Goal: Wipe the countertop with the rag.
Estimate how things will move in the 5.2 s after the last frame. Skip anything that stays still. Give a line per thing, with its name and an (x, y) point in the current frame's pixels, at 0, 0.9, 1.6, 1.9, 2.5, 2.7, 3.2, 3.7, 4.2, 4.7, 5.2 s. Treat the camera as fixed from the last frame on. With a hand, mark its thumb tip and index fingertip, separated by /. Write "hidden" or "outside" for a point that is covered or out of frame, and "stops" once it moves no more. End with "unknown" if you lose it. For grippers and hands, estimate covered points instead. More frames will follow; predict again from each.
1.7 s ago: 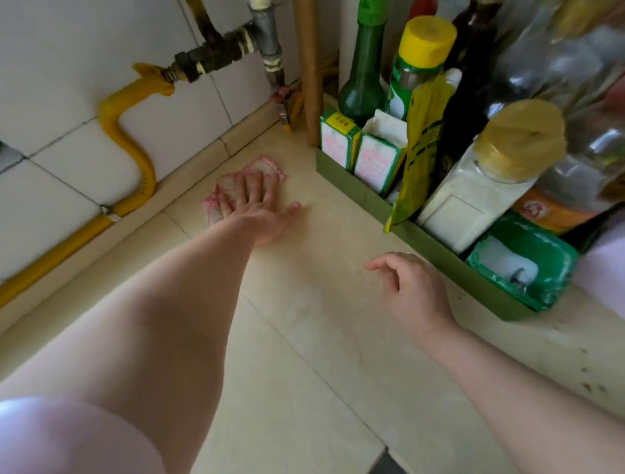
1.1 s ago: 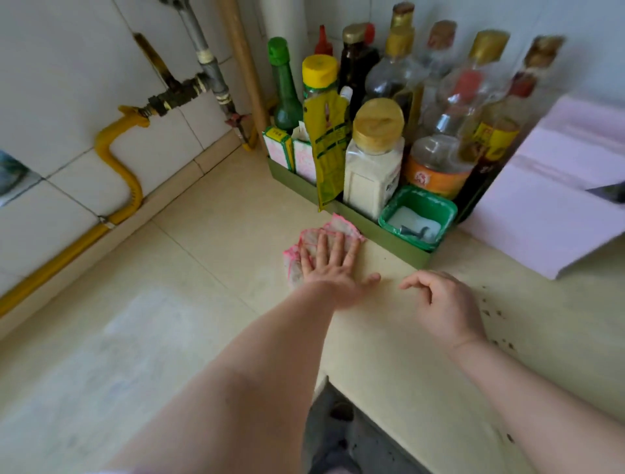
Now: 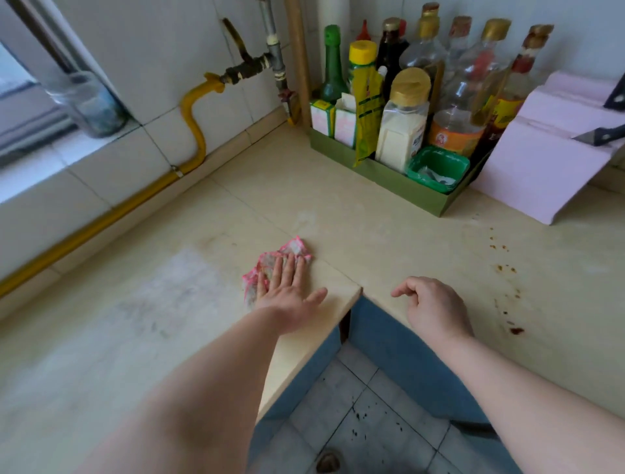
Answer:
pink-edged rag: (276, 264) (407, 250) (453, 265) (465, 234) (498, 233) (529, 277) (584, 387) (489, 313) (596, 267) (595, 205) outside
left hand: (322, 287)/(301, 253) (464, 275)/(438, 246) (369, 242)/(378, 242) (399, 230)/(408, 229) (415, 225)/(424, 226) (423, 237)/(430, 240) (428, 291)/(440, 294) (419, 269)/(430, 273) (506, 253)/(517, 256) (531, 215)/(539, 215) (536, 226)/(547, 229)
right hand: (419, 296)/(394, 294) (544, 317)/(514, 302) (418, 276)/(440, 249) (439, 239)/(460, 216) (468, 241)/(503, 220) (489, 282)/(536, 265) (530, 371)/(598, 373) (452, 315)/(498, 298) (560, 269)/(593, 253) (560, 214)/(593, 190) (606, 265)/outside

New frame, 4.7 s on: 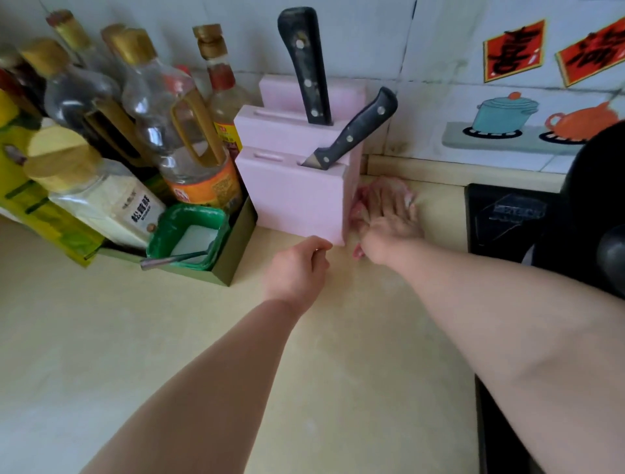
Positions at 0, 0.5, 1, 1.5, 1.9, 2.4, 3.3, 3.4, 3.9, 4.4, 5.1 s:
pink-edged rag: (381, 203) (430, 265) (427, 449) (167, 402) outside outside outside outside outside outside outside
left hand: (318, 251)/(328, 243) (319, 271)/(334, 266) (241, 397)/(265, 384) outside outside outside unknown
right hand: (356, 224)/(375, 185) (404, 277)/(429, 245) (387, 459)/(427, 414) outside/(150, 387) outside outside outside outside outside outside outside

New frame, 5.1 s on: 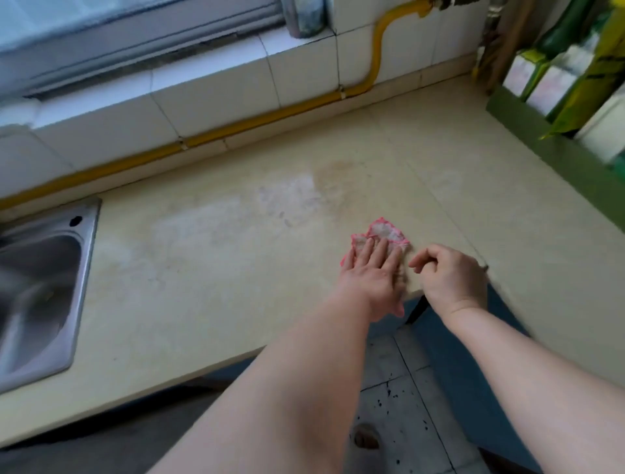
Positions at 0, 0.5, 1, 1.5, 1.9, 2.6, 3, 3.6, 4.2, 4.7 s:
pink-edged rag: (379, 246) (182, 309) (10, 396) outside outside outside outside outside outside outside
left hand: (404, 298)/(398, 242) (200, 339)/(183, 303) (5, 471)/outside outside outside outside outside outside outside outside
right hand: (433, 265)/(411, 265) (215, 313)/(196, 324) (16, 413)/outside outside outside outside outside outside outside outside

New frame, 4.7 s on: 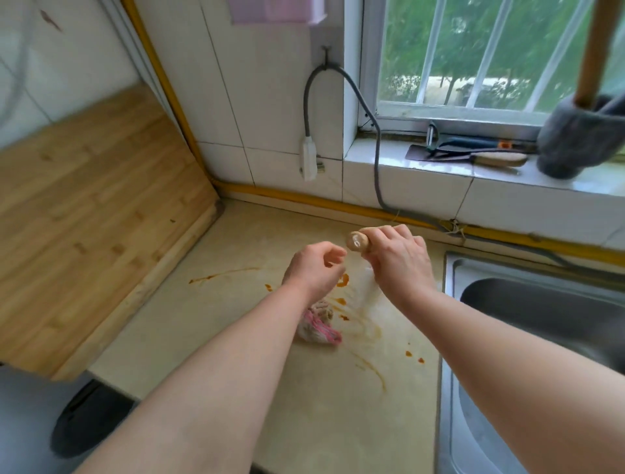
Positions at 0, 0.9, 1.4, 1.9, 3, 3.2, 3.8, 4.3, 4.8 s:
pink-edged rag: (318, 325) (318, 325) (318, 325) (318, 325) (318, 325) (318, 325) (316, 280) (376, 296) (360, 342)
bamboo pot brush: (369, 244) (380, 244) (358, 217) (346, 159) (328, 144) stops
left hand: (345, 265)/(349, 254) (371, 176)/(379, 173) (353, 117)/(358, 127) (318, 60)/(324, 69) (310, 185)/(314, 188) (314, 248)/(314, 245) (325, 279)/(301, 262) (399, 309)/(379, 274) (380, 365)/(357, 324)
right hand: (364, 246)/(358, 232) (390, 231)/(373, 211) (347, 185)/(357, 159) (329, 116)/(331, 106) (344, 187)/(334, 185) (356, 228)/(343, 226) (419, 290)/(405, 290) (443, 304)/(422, 302) (450, 335)/(429, 337)

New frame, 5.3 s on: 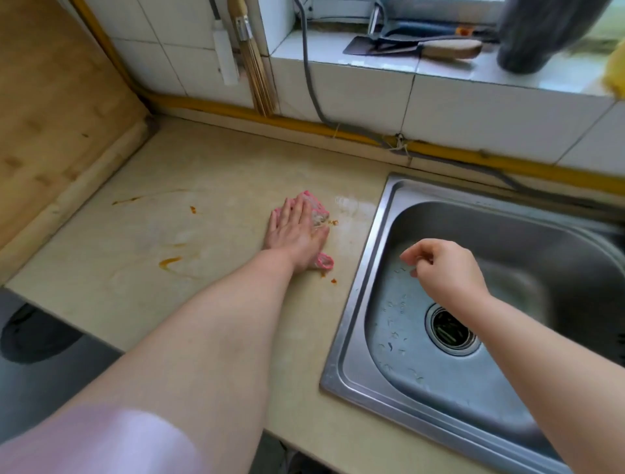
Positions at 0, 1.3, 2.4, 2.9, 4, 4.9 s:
pink-edged rag: (310, 217) (238, 275) (139, 214) (236, 186) (144, 280) (186, 234)
left hand: (324, 224)/(306, 196) (219, 259)/(239, 264) (155, 222)/(142, 206) (246, 200)/(244, 175) (170, 290)/(141, 264) (199, 245)/(184, 221)
right hand: (429, 262)/(401, 259) (372, 278)/(351, 287) (261, 234)/(242, 238) (277, 209)/(264, 207) (265, 256)/(241, 260) (274, 224)/(250, 229)

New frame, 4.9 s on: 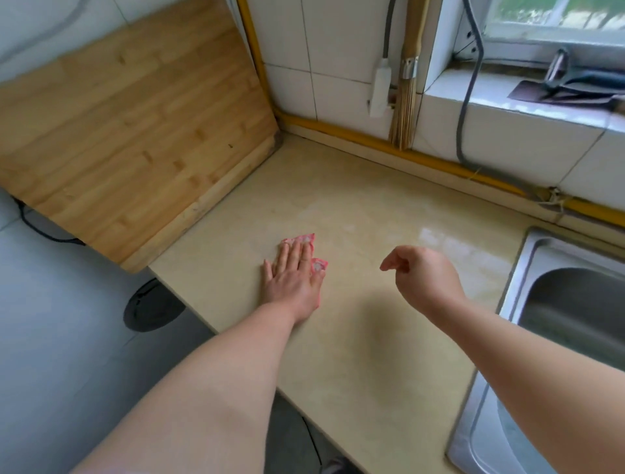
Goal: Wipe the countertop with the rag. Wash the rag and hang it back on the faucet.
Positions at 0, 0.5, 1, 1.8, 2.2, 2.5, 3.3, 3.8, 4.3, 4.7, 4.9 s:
pink-edged rag: (307, 252) (305, 174) (399, 179) (500, 263) (470, 340) (441, 415) outside outside outside outside outside
left hand: (319, 266)/(306, 239) (318, 180)/(301, 167) (408, 191)/(404, 168) (498, 276)/(521, 257) (460, 362)/(486, 344) (425, 445)/(457, 413) outside outside outside outside outside
right hand: (410, 264)/(382, 264) (447, 235)/(424, 230) (494, 259)/(473, 256) (581, 328)/(549, 318) outside/(581, 420) outside outside outside outside outside outside

